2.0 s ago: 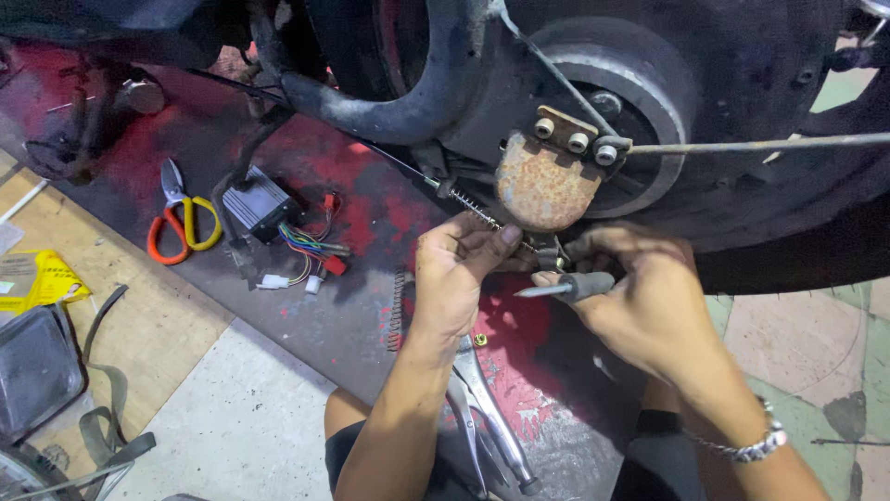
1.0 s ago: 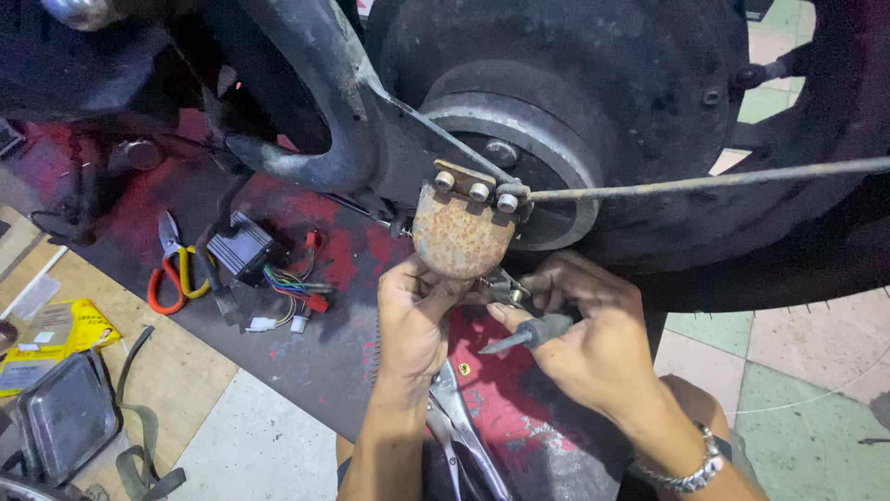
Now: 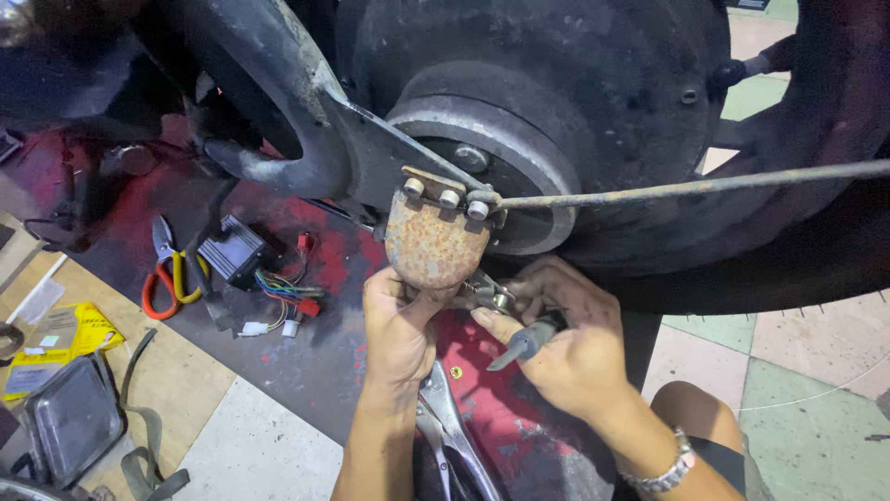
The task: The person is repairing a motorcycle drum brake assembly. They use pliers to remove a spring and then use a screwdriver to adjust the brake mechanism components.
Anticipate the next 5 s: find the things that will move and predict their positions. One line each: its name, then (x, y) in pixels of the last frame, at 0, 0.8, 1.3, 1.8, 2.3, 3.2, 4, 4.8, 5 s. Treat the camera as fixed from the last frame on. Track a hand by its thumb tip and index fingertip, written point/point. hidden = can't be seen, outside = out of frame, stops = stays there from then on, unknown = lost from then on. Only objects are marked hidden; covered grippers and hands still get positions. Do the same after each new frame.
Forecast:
gray-handled screwdriver: (528, 340) (522, 344) (500, 343) (500, 344) (514, 335) (513, 334) (502, 348) stops
brake cable rod with coil spring: hidden hidden hidden hidden (462, 271) (446, 253) hidden hidden hidden
left hand: (446, 283)/(445, 268) (443, 282)/(441, 269) (441, 298)/(437, 274) (435, 285)/(437, 265) (414, 238)/(430, 238) (356, 197)/(373, 198) (440, 294)/(439, 273) (433, 293)/(420, 265) (441, 290)/(425, 260)
right hand: (479, 320)/(508, 302) (472, 318)/(501, 300) (482, 330)/(494, 304) (464, 319)/(490, 306) (481, 308)/(505, 292) (477, 305)/(504, 295) (464, 321)/(491, 306) (468, 318)/(498, 303) (472, 314)/(499, 300)

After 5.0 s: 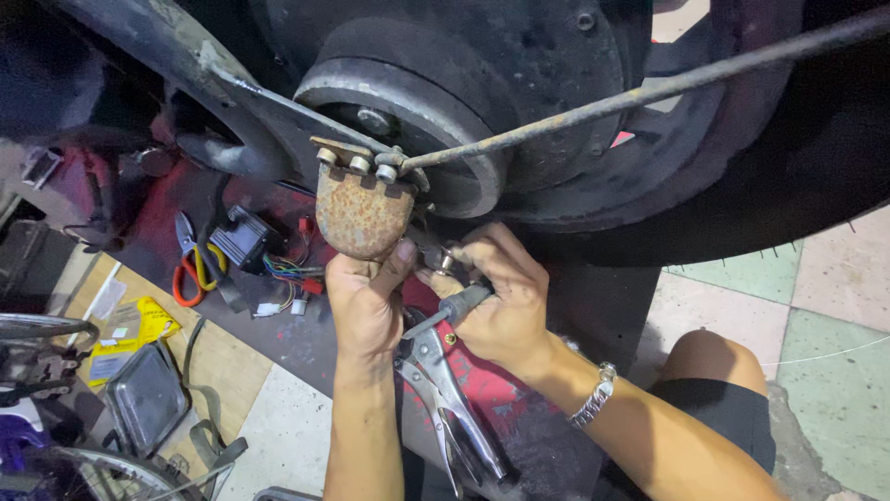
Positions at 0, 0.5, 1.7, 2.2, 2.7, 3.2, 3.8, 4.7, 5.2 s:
gray-handled screwdriver: (458, 306) (462, 310) (438, 295) (453, 296) (454, 284) (447, 293) (466, 286) (450, 290) (483, 233)
brake cable rod with coil spring: hidden hidden hidden hidden hidden hidden (426, 219) (402, 236) (402, 234)
metal brake lever arm: (428, 250) (428, 251) (431, 246) (433, 248) (436, 231) (427, 239) (449, 231) (429, 236) (423, 235)
left hand: (409, 250)/(399, 221) (419, 270)/(412, 252) (388, 264)/(409, 238) (396, 268)/(407, 241) (416, 235)/(427, 239) (408, 236)/(417, 234) (301, 167)/(325, 166) (432, 253)/(424, 262) (438, 254)/(420, 271)
right hand: (428, 274)/(454, 261) (426, 281)/(457, 261) (477, 289)/(468, 251) (439, 265)/(454, 248) (438, 249)/(457, 235) (426, 259)/(447, 248) (438, 251)/(465, 240) (440, 267)/(452, 246) (494, 252)/(501, 233)

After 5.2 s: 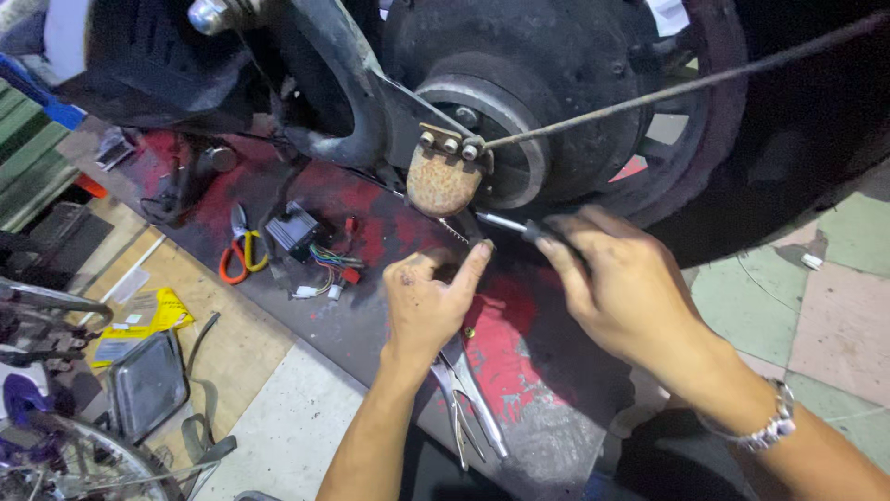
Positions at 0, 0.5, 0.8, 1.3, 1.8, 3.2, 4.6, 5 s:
gray-handled screwdriver: (535, 231) (512, 205) (522, 216) (526, 210) (537, 228) (550, 234) (623, 182) (631, 198)
small brass adjuster nut: (470, 333) (470, 333) (470, 333) (470, 333) (470, 333) (470, 333) (470, 333) (531, 266)
brake cable rod with coil spring: (451, 228) (457, 223) (462, 222) (462, 211) hidden hidden (529, 177) (529, 177)
metal brake lever arm: (470, 231) (475, 226) (481, 225) (485, 223) (498, 240) (508, 250) (564, 199) (564, 199)
left hand: (484, 249)/(462, 265) (487, 244)/(462, 262) (491, 240)/(466, 262) (462, 223)/(473, 228) (481, 231)/(491, 234) (485, 255)/(484, 228) (639, 274)/(654, 204) (644, 285)/(675, 214)
right hand: (547, 248)/(551, 232) (528, 224)/(542, 205) (513, 225)/(545, 207) (523, 216)/(550, 217) (533, 236)/(561, 232) (543, 247)/(576, 230) (596, 292)/(602, 271) (576, 281)/(582, 262)

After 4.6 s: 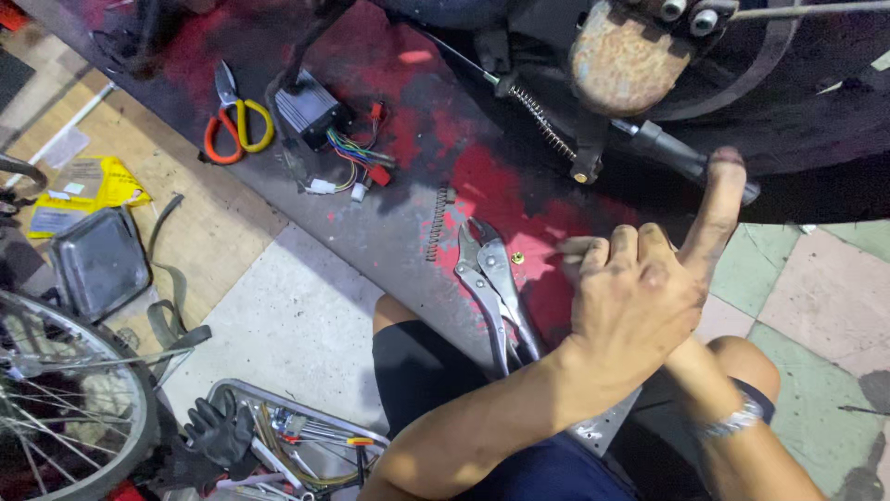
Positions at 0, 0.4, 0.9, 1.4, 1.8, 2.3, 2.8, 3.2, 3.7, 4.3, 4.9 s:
gray-handled screwdriver: (667, 149) (666, 166) (675, 169) (678, 164) (670, 165) (669, 162) (670, 164) (675, 175) (669, 186) (727, 207) (522, 278)
small brass adjuster nut: (517, 257) (559, 247) (610, 201) (611, 194) (600, 196) (603, 199) (606, 201) (608, 203) (607, 201) (606, 198) (620, 206)
left hand: (672, 249)/(717, 177) (671, 259)/(726, 186) (698, 288)/(709, 216) (673, 213)/(687, 157) (672, 229)/(694, 161) (690, 232)/(714, 163) (702, 225)/(715, 164) (700, 260)/(734, 179) (697, 264)/(722, 190) (862, 234)/(825, 208) (522, 281)/(522, 266)
right hand: (601, 263)/(605, 240) (586, 254)/(590, 233) (645, 227)/(630, 199) (656, 241)/(651, 215) (655, 235)/(651, 215) (585, 260)/(599, 244) (560, 258)/(576, 243) (561, 234)/(576, 224) (579, 207)/(594, 199) (600, 209)/(613, 207) (633, 204)/(615, 240)

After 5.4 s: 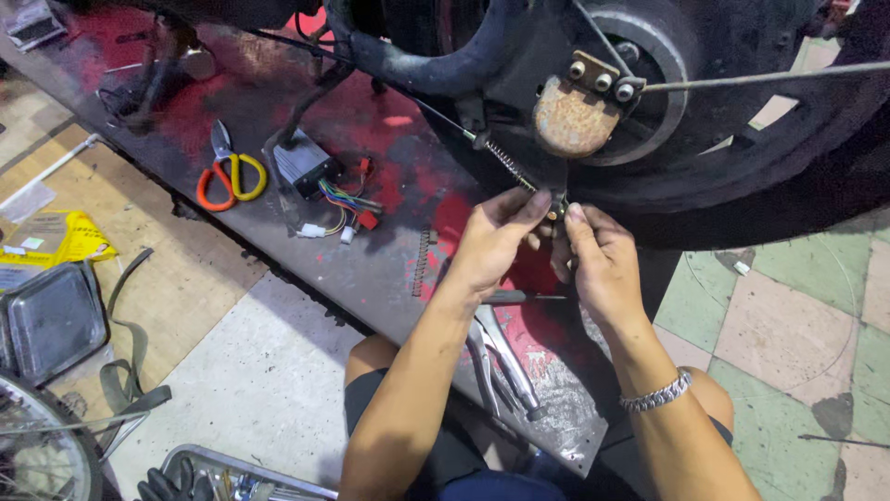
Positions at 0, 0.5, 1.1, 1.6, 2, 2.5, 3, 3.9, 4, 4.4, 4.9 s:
brake cable rod with coil spring: (510, 167) (511, 170) (511, 166) (515, 167) (513, 168) (507, 166) (500, 164) (497, 158) (493, 158) (497, 152) (492, 150)
left hand: (538, 201)/(548, 209) (533, 187)/(538, 206) (537, 186)/(540, 203) (543, 192)/(544, 201) (541, 194)/(543, 202) (538, 192)/(538, 205) (529, 186)/(532, 197) (524, 186)/(525, 194) (522, 182)/(524, 192) (525, 182)/(527, 188) (520, 180)/(521, 185)
right hand: (573, 213)/(555, 238) (584, 218)/(574, 244) (583, 207)/(573, 233) (583, 212)/(574, 232) (586, 205)/(583, 239) (581, 206)/(566, 236) (567, 211)/(557, 232) (572, 191)/(557, 222) (564, 194)/(558, 224) (559, 194)/(556, 203) (606, 196)/(619, 204)

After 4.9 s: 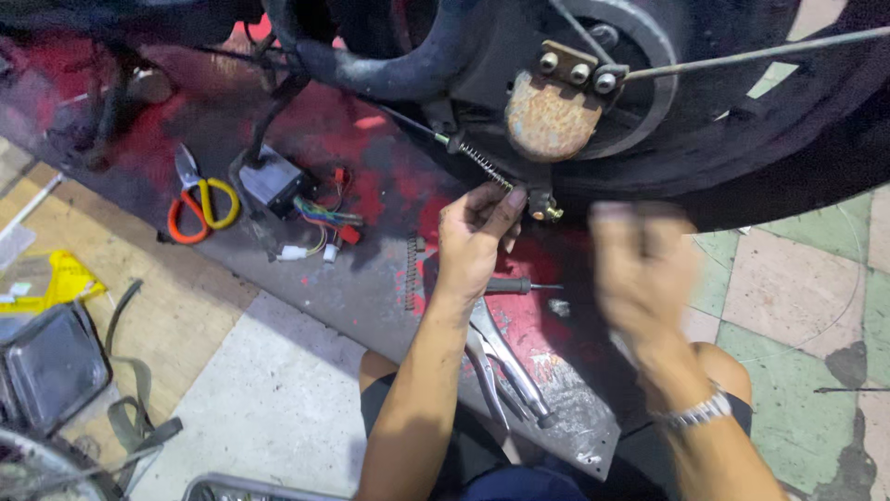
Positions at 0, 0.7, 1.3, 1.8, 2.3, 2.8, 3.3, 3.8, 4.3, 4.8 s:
gray-handled screwdriver: (509, 285) (509, 285) (509, 285) (509, 285) (509, 285) (530, 312) (623, 241) (628, 210) (614, 205) (614, 200)
small brass adjuster nut: (553, 212) (553, 212) (548, 218) (550, 214) (548, 213) (538, 223) (538, 223) (538, 223) (547, 237) (537, 234)
metal brake lever arm: (538, 189) (538, 189) (538, 189) (538, 189) (538, 189) (538, 189) (538, 189) (538, 189) (536, 209) (537, 208)
rear wheel with black tire: (645, 42) (627, 51) (645, 76) stops
left hand: (517, 197)/(518, 202) (509, 201)/(509, 213) (514, 204)/(513, 214) (513, 199)/(514, 211) (517, 198)/(517, 206) (516, 314)/(515, 282) (582, 232)/(593, 226) (553, 250)/(564, 241) (536, 247)/(544, 233) (545, 237)/(540, 240)
right hand: (608, 214)/(623, 221) (591, 260)/(600, 254) (561, 209)/(550, 235) (556, 204)/(566, 237) (558, 202)/(548, 243) (533, 320)/(539, 319) (610, 251)/(611, 226) (609, 227)/(615, 198) (588, 208)/(613, 226) (588, 206)/(609, 225)

